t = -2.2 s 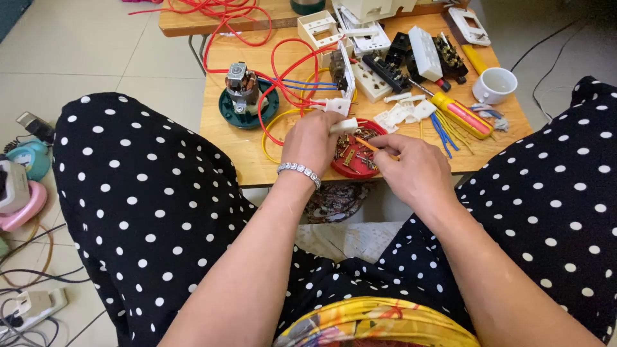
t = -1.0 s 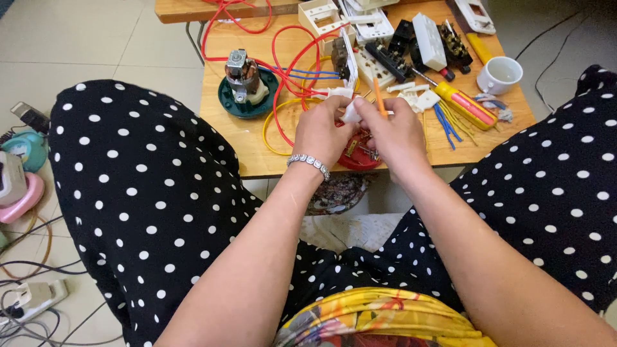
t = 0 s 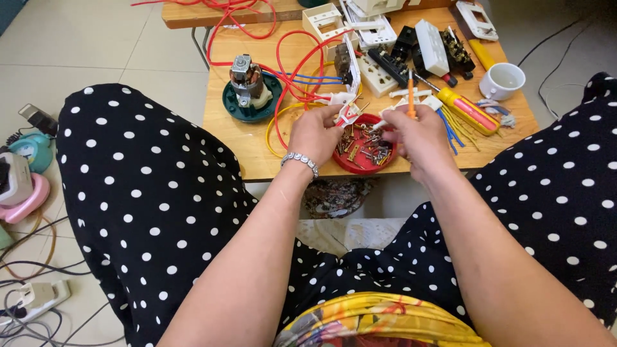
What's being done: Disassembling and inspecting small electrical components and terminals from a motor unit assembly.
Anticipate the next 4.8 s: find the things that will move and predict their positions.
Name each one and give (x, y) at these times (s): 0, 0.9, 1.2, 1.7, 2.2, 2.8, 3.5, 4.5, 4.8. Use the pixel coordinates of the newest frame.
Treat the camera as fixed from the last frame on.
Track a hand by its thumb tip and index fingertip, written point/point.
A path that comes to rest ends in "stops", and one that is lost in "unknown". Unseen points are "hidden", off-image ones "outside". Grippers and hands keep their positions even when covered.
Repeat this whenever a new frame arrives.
small orange screwdriver: (412, 104) (432, 100) (378, 112) (355, 136) (364, 156) (355, 157) hidden hidden hidden
white plug cover half: (383, 121) (387, 102) stops
white plug base half: (348, 115) (347, 113) (343, 110) (342, 109) (343, 106) (332, 107) (321, 104) (313, 109) (311, 110)
red two-core wire: (285, 89) (285, 91) (285, 87) (290, 85) (296, 89) (297, 89) (299, 87) (297, 89) (290, 94)
brass plug pin: hidden hidden hidden hidden hidden (338, 91) (327, 93) (318, 99) (315, 100)
brass plug pin: hidden hidden hidden hidden hidden (325, 92) (316, 96) (307, 101) (305, 102)
left hand: (340, 133)/(342, 110) (337, 134)/(339, 113) (337, 126)/(333, 111) (339, 119)/(333, 106) (347, 123)/(341, 103) (333, 98)/(334, 100) (330, 97)/(331, 95) (319, 106)/(324, 104) (320, 102)/(317, 103)
right hand: (386, 114)/(398, 112) (413, 112)/(423, 98) (377, 119)/(375, 114) (363, 138)/(352, 115) (359, 131)/(355, 105) (355, 142)/(340, 117) (348, 142)/(335, 119) (341, 145)/(324, 119) (378, 134)/(364, 118)

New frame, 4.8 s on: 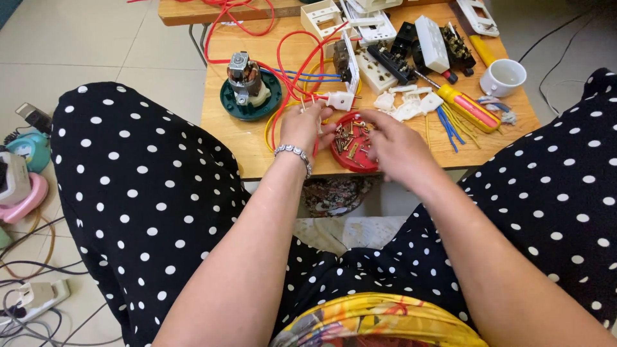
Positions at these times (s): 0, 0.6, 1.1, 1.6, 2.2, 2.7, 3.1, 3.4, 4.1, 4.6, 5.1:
small orange screwdriver: hidden (365, 151) (365, 151) (372, 150) (365, 148) (377, 143) (387, 131) (385, 137) (378, 137) (372, 140) (369, 139)
white plug base half: (308, 110) (321, 107) stops
brass plug pin: (313, 100) (331, 99) stops
brass plug pin: (303, 102) (318, 99) stops
left hand: (318, 102)/(315, 102) (332, 106)/(328, 104) stops
right hand: (376, 134)/(362, 118) (373, 154)/(357, 141) (368, 159)/(368, 165) (373, 161)/(366, 159) (366, 160)/(358, 144) (378, 160)/(367, 158) (386, 148)/(376, 144) (387, 152)/(378, 151) (377, 149)/(370, 137) (373, 154)/(364, 145) (369, 152)/(362, 143)

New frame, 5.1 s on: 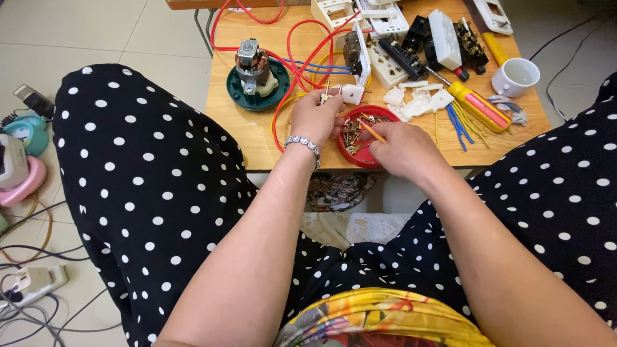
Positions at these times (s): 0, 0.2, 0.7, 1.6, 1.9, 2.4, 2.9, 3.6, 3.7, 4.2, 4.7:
small orange screwdriver: (375, 134) (384, 124) (393, 118) (395, 99) (398, 99) (403, 100) (411, 102) (436, 101) (430, 99) (365, 124) (369, 120)
white plug base half: (329, 97) (329, 97) (329, 98) (364, 117) (364, 115) (357, 115) (378, 118) (383, 90) (379, 84) stops
brass plug pin: (327, 88) (327, 89) (329, 88) hidden hidden hidden (344, 94) (345, 95) (340, 95) (329, 88) (333, 91)
left hand: (340, 97)/(338, 94) (340, 97)/(338, 93) (341, 98)/(340, 95) (364, 127)/(358, 107) (362, 127)/(358, 109) (354, 113)/(350, 104) (347, 110)/(347, 103) (350, 112)/(349, 107) (348, 109)/(348, 106) (341, 95)/(335, 100) (341, 99)/(339, 106)
right hand: (375, 146)/(367, 138) (383, 138)/(374, 132) (395, 129)/(386, 118) (375, 105)/(376, 105) (373, 107)/(375, 101) (379, 99)/(381, 98) (389, 111)/(390, 108) (415, 97)/(421, 91) (413, 98)/(417, 90) (378, 137)/(372, 123) (383, 130)/(376, 120)

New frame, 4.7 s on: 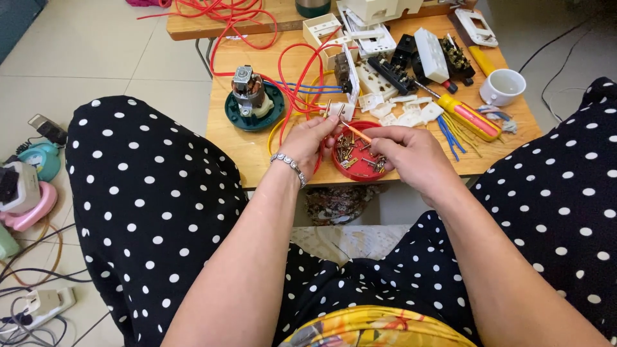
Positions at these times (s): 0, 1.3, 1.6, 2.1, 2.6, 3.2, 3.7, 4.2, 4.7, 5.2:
small orange screwdriver: (362, 136) (367, 135) (370, 137) (371, 139) (375, 141) (372, 140) (370, 140) stops
brass plug pin: (342, 111) (347, 114) (347, 114) (351, 117) (353, 118) (353, 120) (354, 120) (355, 122) stops
brass plug pin: (328, 108) (333, 108) (332, 110) (328, 114) (328, 118) (329, 119) (329, 120) (332, 121) stops
left hand: (336, 116)/(334, 121) (341, 121)/(337, 126) (344, 121)/(340, 125) (345, 124)/(340, 132) (348, 124)/(337, 136) (351, 124)/(345, 132) (350, 125)/(344, 132) (349, 129)/(345, 133) (349, 132)/(345, 136) (353, 134)/(348, 137)
right hand: (377, 145)/(370, 135) (375, 151)/(371, 136) (381, 153)/(372, 135) (382, 151)/(378, 142) (383, 160)/(379, 143) (385, 150)/(376, 145) (381, 153)/(379, 151) (375, 154)/(377, 155) stops

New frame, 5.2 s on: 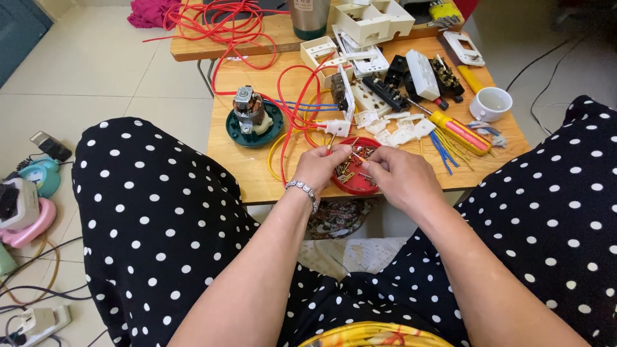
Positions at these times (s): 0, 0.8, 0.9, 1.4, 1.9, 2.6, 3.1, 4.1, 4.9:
small orange screwdriver: (362, 160) (364, 161) (363, 162) (365, 160) (390, 187) (368, 155) (373, 156) (371, 154) (356, 149)
brass plug pin: (332, 141) (336, 143) (336, 143) (337, 139) (337, 137) (333, 134) (328, 138) (335, 140) (341, 129)
left hand: (350, 151)/(345, 154) (352, 152)/(348, 153) (355, 151)/(349, 153) (353, 149)/(349, 154) (355, 147)/(351, 152) (342, 147)/(340, 156) (339, 156)/(336, 153) (344, 158)/(333, 141) (336, 134)/(336, 134)
right hand: (372, 168)/(371, 171) (370, 171)/(367, 174) (369, 170)/(366, 175) (371, 161)/(367, 171) (370, 158)/(365, 171) (374, 160)/(373, 174) (380, 161)/(379, 172) (372, 167)/(373, 165) (364, 161)/(362, 153)

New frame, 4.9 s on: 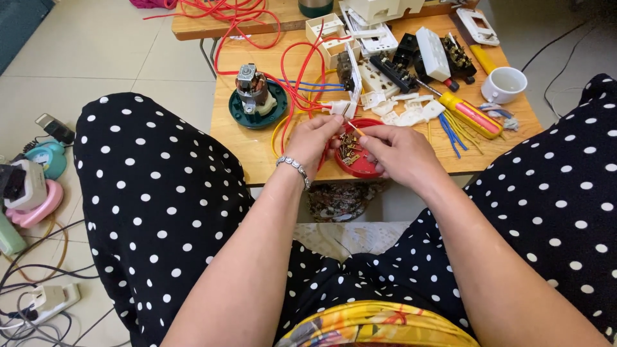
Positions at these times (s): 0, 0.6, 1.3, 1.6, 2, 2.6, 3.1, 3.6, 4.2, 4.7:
brass plug pin: (345, 112) (350, 113) (354, 118) (354, 117) (353, 118) (356, 121) (356, 121) (356, 119) stops
left hand: (340, 117)/(340, 118) (346, 121)/(342, 119) (350, 127)/(346, 126) (350, 126)/(348, 125) (349, 125)/(347, 125) (350, 129)/(348, 129) stops
right hand: (368, 144)/(366, 137) (369, 141)/(362, 138) (373, 145)/(368, 151) (374, 148)/(368, 151) (371, 146)/(364, 141) (374, 148)/(364, 143) (374, 153)/(369, 140) (373, 149)/(368, 140) (371, 147)/(367, 138) (367, 151)/(370, 143)

